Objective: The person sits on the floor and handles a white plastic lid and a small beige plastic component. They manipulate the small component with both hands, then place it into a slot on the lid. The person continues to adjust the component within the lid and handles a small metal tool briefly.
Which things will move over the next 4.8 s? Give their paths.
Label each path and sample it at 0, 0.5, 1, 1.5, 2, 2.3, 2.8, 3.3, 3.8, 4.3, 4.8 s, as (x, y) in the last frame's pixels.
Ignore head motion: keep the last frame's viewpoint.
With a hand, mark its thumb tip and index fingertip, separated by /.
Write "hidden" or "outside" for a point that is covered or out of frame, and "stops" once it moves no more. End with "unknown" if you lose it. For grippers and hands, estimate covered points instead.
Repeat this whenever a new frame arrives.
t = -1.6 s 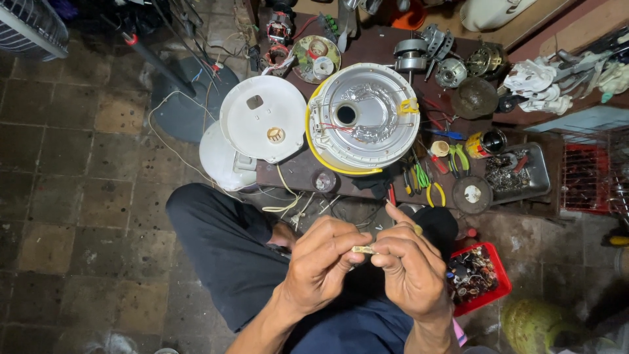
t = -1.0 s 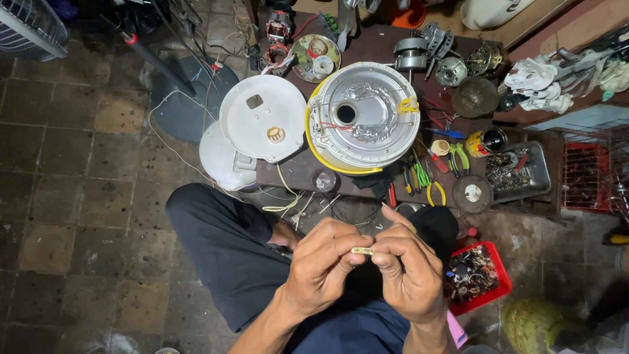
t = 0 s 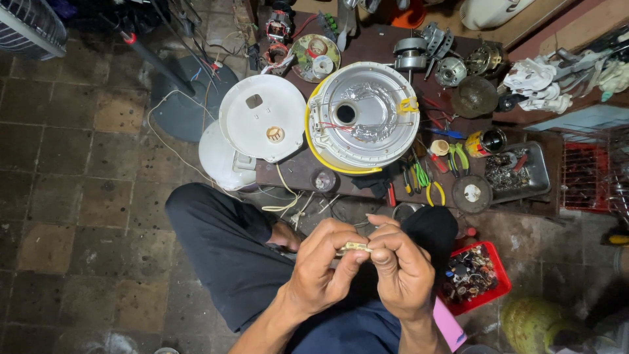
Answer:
small beige plastic latch: (355, 247) (351, 249) (354, 245) (357, 239) (360, 239) (359, 239) (360, 239) (362, 241) (360, 239) (350, 240) (341, 247)
left hand: (360, 255)/(362, 242) (351, 234)/(369, 231) (354, 235)/(370, 228) (358, 240)/(371, 230) (360, 242)/(374, 230) (360, 242)/(374, 229) (359, 245)/(372, 229) (362, 247)/(372, 232) (359, 244)/(371, 233) (357, 247)/(360, 233) (354, 250)/(357, 242)
right hand: (377, 252)/(370, 254) (382, 238)/(370, 247) (378, 238)/(369, 245) (379, 247)/(375, 243) (373, 248)/(376, 241) (374, 246)/(375, 240) (373, 239)/(375, 242) (383, 247)/(377, 246) (384, 243)/(372, 242) (375, 242)/(366, 249) (366, 244)/(363, 259)

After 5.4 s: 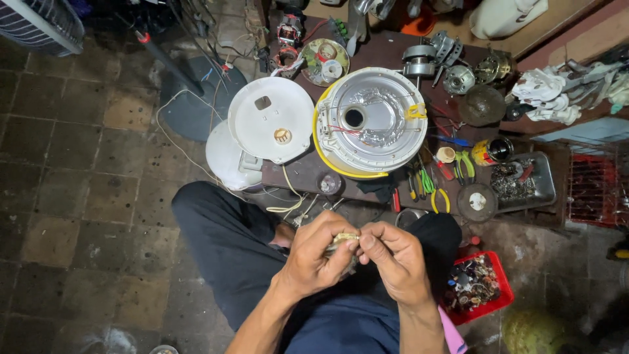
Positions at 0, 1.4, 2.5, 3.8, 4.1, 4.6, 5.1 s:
white round plastic lid: (271, 119) (271, 119) (249, 150) (328, 245) (331, 242) (332, 214) (345, 261)
small beige plastic latch: (344, 240) (259, 181) (312, 194) (319, 226) (314, 228) stops
left hand: (351, 242)/(355, 233) (272, 178)/(273, 174) (217, 186)/(213, 173) (262, 216)/(274, 207) (261, 214)/(277, 210) (258, 208)/(272, 197) (295, 221)/(261, 153)
right hand: (364, 238)/(358, 248) (282, 193)/(286, 178) (347, 197)/(358, 172) (352, 212)/(348, 209) (364, 206)/(334, 197) (402, 164)/(427, 125) (385, 199)/(362, 162)

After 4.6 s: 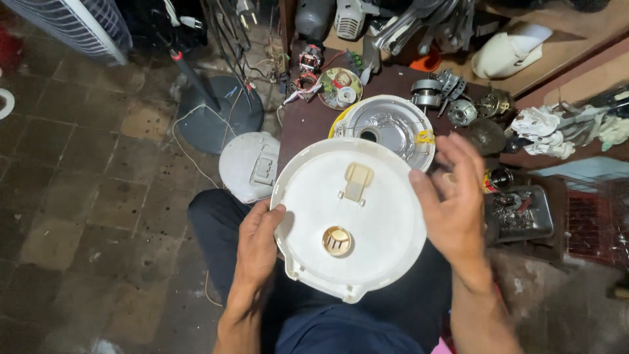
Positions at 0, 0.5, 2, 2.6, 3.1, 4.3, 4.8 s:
white round plastic lid: (349, 218) (360, 259) (406, 234) (413, 236) (415, 237) (414, 235) (409, 240)
small beige plastic latch: (356, 183) (356, 183) (374, 217) (372, 217) (376, 215) stops
left hand: (280, 209)/(291, 202) (319, 219)/(288, 159) (343, 222)/(338, 223) (347, 224)/(342, 226) (346, 223)/(344, 212) (358, 214)/(366, 211) (353, 213)/(356, 200)
right hand: (415, 176)/(439, 142) (399, 205)/(379, 172) (375, 231)/(383, 227) (384, 229)/(382, 240) (385, 233)/(385, 241) (530, 304)/(548, 313) (509, 353)/(500, 325)

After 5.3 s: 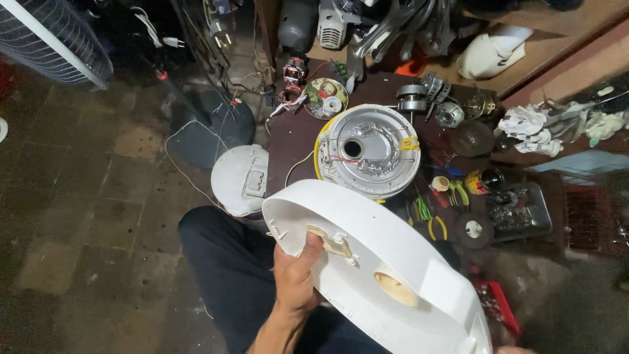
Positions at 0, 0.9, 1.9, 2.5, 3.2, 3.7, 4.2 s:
white round plastic lid: (378, 270) (378, 260) (378, 234) (397, 241) (392, 243) (374, 251) (360, 247)
small beige plastic latch: (331, 243) (331, 237) (329, 229) hidden hidden (326, 237) (321, 235)
left hand: (315, 235)/(316, 212) (317, 231)/(318, 211) (314, 227)/(312, 212) (320, 263)/(316, 258) (316, 250)/(307, 229) (311, 236)/(298, 213) (308, 232)/(303, 211)

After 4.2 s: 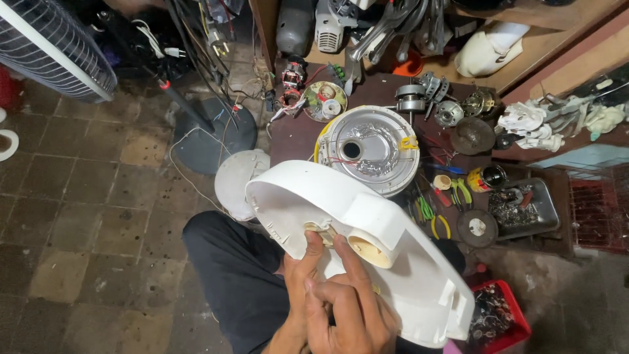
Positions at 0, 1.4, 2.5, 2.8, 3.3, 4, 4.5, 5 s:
white round plastic lid: (362, 246) (362, 211) (343, 194) (356, 202) (361, 204) (361, 203) (365, 202) (366, 205)
small beige plastic latch: (321, 234) (322, 221) (319, 215) (317, 219) (319, 224) (316, 229) (319, 227) (319, 226)
left hand: (309, 231)/(304, 211) (303, 224)/(307, 213) (306, 218)/(320, 227) (288, 237)/(305, 220) (304, 230)/(305, 219) (289, 233)/(307, 224) (301, 236)/(312, 223) (306, 233)/(314, 216)
right hand: (318, 274)/(322, 298) (300, 287)/(317, 285) (287, 284)/(301, 271) (283, 282)/(300, 234) (287, 276)/(309, 233) (288, 274)/(328, 225) (289, 275)/(326, 229) (289, 273)/(315, 243)

